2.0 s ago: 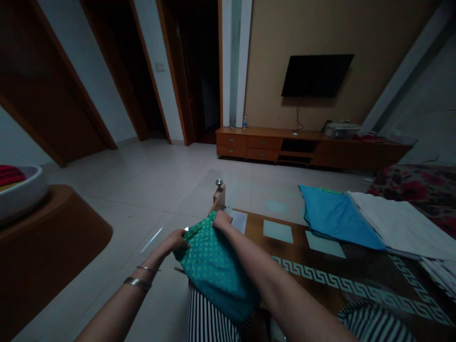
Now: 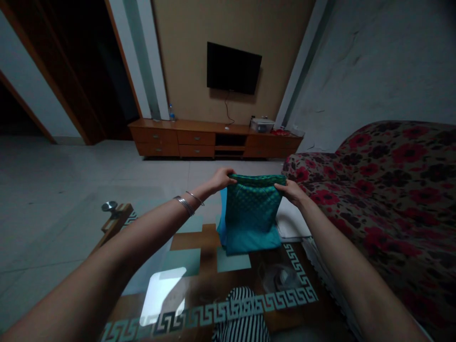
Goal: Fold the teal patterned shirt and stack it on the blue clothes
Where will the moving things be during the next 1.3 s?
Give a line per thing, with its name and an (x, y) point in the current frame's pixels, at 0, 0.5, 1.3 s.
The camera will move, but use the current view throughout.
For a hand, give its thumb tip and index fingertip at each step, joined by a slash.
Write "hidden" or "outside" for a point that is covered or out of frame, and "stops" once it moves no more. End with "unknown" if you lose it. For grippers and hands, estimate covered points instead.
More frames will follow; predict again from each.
left hand: (237, 183)/(236, 179) (227, 184)/(228, 182) (232, 226)/(232, 218)
right hand: (273, 186)/(272, 182) (251, 188)/(252, 187) (257, 195)/(256, 191)

